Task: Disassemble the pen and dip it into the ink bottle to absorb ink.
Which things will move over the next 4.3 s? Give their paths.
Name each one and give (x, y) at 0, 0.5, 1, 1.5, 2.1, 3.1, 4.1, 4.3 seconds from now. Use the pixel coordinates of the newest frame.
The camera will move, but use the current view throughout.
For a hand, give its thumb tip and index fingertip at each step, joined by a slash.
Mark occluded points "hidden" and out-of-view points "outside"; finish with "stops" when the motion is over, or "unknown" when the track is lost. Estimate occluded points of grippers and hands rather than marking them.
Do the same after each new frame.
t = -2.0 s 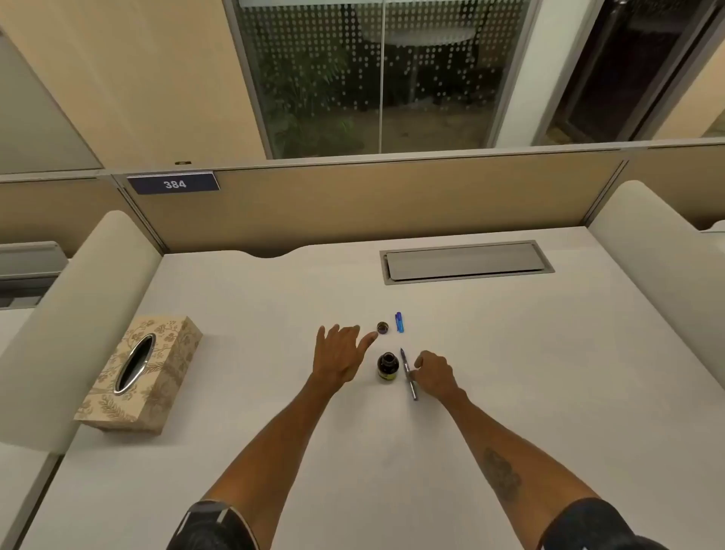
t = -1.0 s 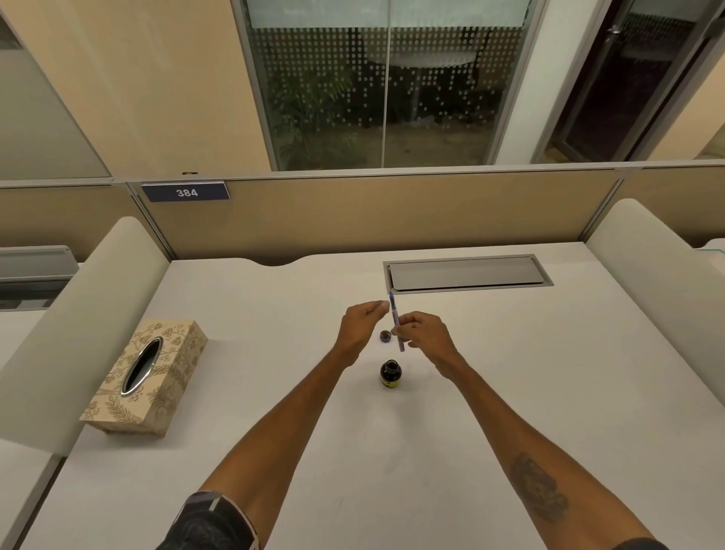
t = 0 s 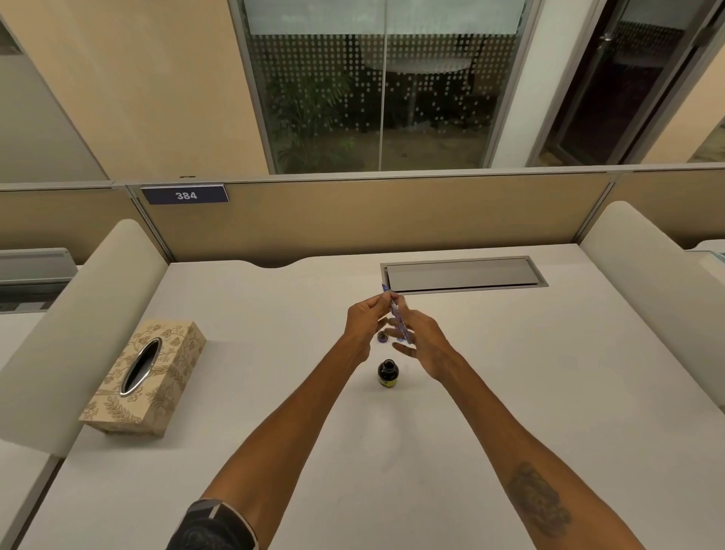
pen nib section with red-tipped ink converter: (390, 297) (387, 297) (384, 296) (384, 295) (382, 299) (409, 330) (404, 356) (401, 354)
silver-blue pen barrel: (402, 327) (400, 327) (399, 325) (400, 327) (404, 338) (451, 362) (435, 349) (429, 346)
left hand: (388, 296)/(399, 300) (384, 294)/(396, 299) (381, 295)/(393, 297) (380, 294)/(393, 296) (376, 294)/(388, 295) (388, 331)/(398, 335) (390, 374)/(383, 354) (391, 369)/(386, 353)
right hand: (397, 305)/(390, 316) (394, 307)/(387, 310) (394, 309)/(388, 312) (394, 309)/(388, 311) (399, 319)/(388, 324) (439, 338)/(435, 338) (420, 345)/(418, 349) (414, 343)/(413, 347)

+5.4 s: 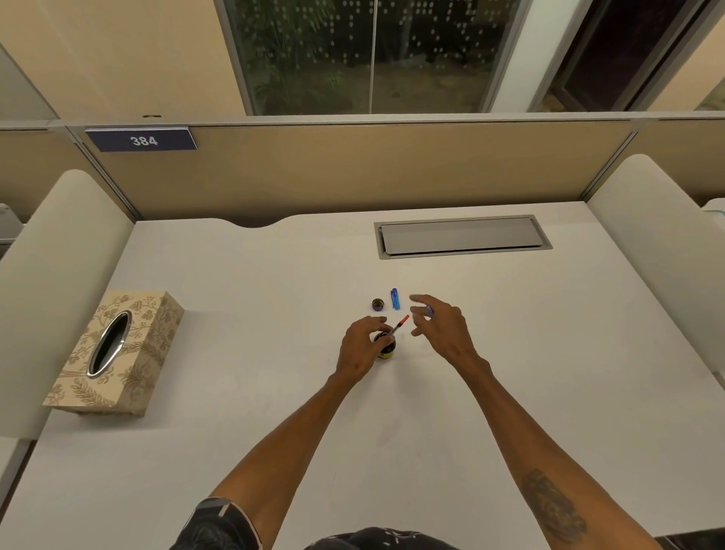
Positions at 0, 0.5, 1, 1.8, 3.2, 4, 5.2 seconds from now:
right hand: (416, 312)/(412, 305) (405, 318)/(405, 313) (407, 319)/(411, 318) (402, 317)/(412, 318) (404, 314)/(416, 327) (408, 318)/(411, 321) (402, 315)/(415, 324)

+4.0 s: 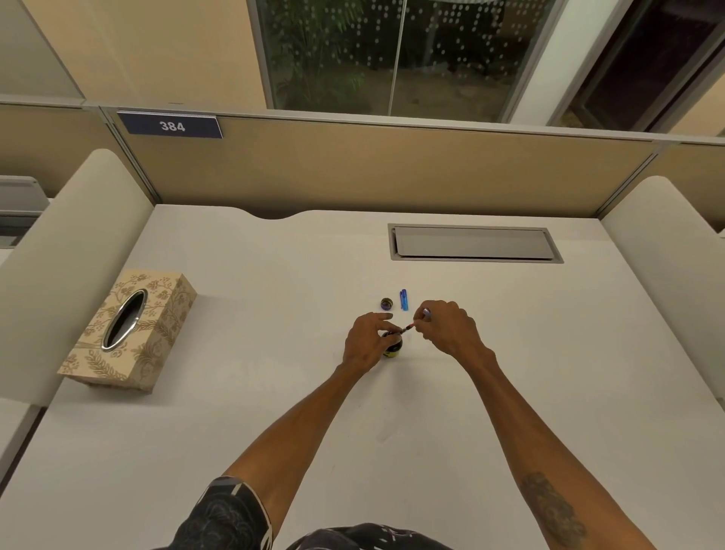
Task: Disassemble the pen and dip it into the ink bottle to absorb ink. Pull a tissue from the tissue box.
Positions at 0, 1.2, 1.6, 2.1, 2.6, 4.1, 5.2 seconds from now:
pen nib section with red-tipped ink converter: (402, 330) (401, 329) (401, 330) (404, 328) (410, 329) (416, 301) (353, 331)
silver-blue pen barrel: (426, 314) (426, 315) (425, 317) (429, 315) (435, 318) (470, 336) (411, 361)
left hand: (399, 336)/(398, 329) (398, 336)/(397, 329) (398, 336)/(397, 329) (391, 331)/(389, 315) (385, 333)/(385, 322) (366, 308)/(385, 311) (348, 324)/(352, 312)
right hand: (417, 318)/(420, 321) (412, 315)/(424, 325) (414, 321)/(416, 323) (420, 317)/(421, 322) (428, 316)/(430, 320) (444, 312)/(440, 314) (381, 346)/(372, 345)

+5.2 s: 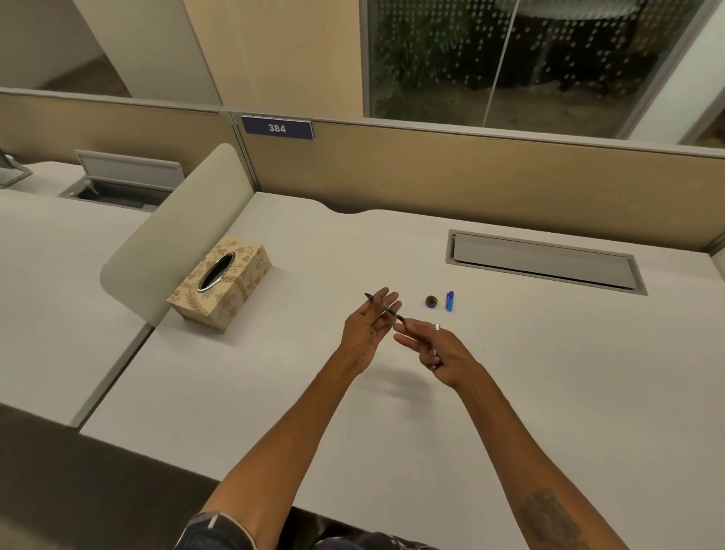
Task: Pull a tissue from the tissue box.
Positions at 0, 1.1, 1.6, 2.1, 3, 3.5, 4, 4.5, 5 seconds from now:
pen nib section with red-tipped ink converter: (385, 308) (279, 302) (228, 301) (209, 293) (213, 298) stops
silver-blue pen barrel: (435, 347) (345, 304) (286, 285) (243, 259) hidden hidden hidden hidden hidden
left hand: (382, 301)/(388, 293) (272, 286)/(277, 282) (221, 284)/(229, 283) (204, 276)/(210, 275) (204, 282)/(211, 282) (203, 283)/(211, 283) (204, 283)/(203, 280) (204, 281)/(211, 282) (203, 281)/(210, 283)
right hand: (408, 326)/(402, 326) (318, 286)/(312, 282) (264, 269)/(258, 269) (225, 265)/(226, 268) (219, 266)/(223, 265) (219, 262)/(222, 266) (220, 261)/(222, 265) (217, 268)/(223, 270) (213, 267)/(221, 270)

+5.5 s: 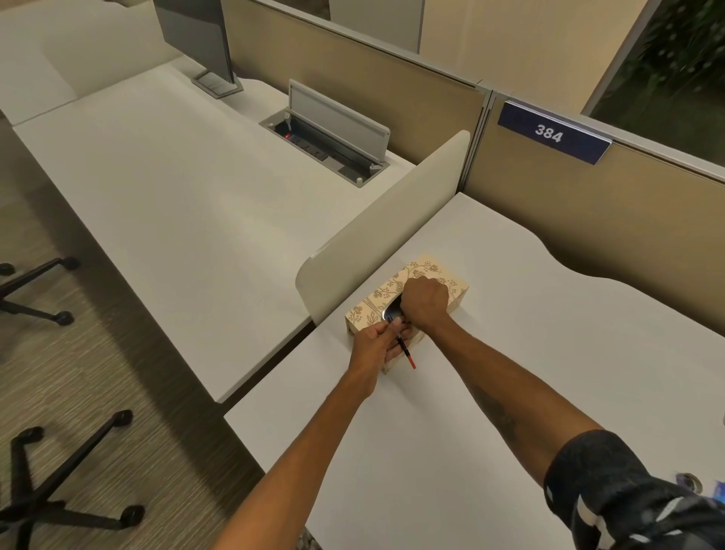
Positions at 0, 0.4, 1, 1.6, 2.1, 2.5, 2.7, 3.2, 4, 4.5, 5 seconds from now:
right hand: (414, 295)/(415, 298) (417, 297)/(413, 298) (413, 295)/(412, 299) (416, 297)/(413, 298) (418, 292)/(414, 298) (419, 290)/(416, 295) (419, 296)/(420, 298) (415, 308)/(424, 308) (411, 301)/(408, 300) (428, 297)/(420, 296) (405, 306)/(402, 300)

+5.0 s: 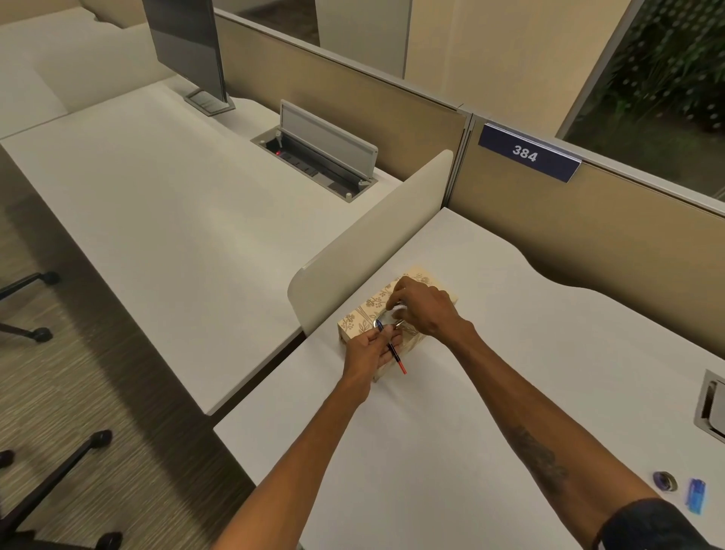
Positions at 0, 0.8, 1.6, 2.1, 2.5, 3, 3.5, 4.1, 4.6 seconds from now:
silver-blue pen barrel: hidden hidden (421, 286) (429, 284) (425, 297) (426, 319) (419, 310) (411, 300) (421, 270)
white tissue: (391, 314) (392, 312) (394, 301) (395, 300) (393, 303) (392, 302) (380, 289) (381, 290) (390, 265)
right hand: (394, 315)/(391, 309) (417, 306)/(406, 306) (418, 291)/(413, 282) (419, 285)/(412, 280) (414, 305)/(408, 284) (404, 324)/(413, 295) (401, 314)/(406, 281) (405, 296)/(401, 277) (411, 271)/(408, 255)

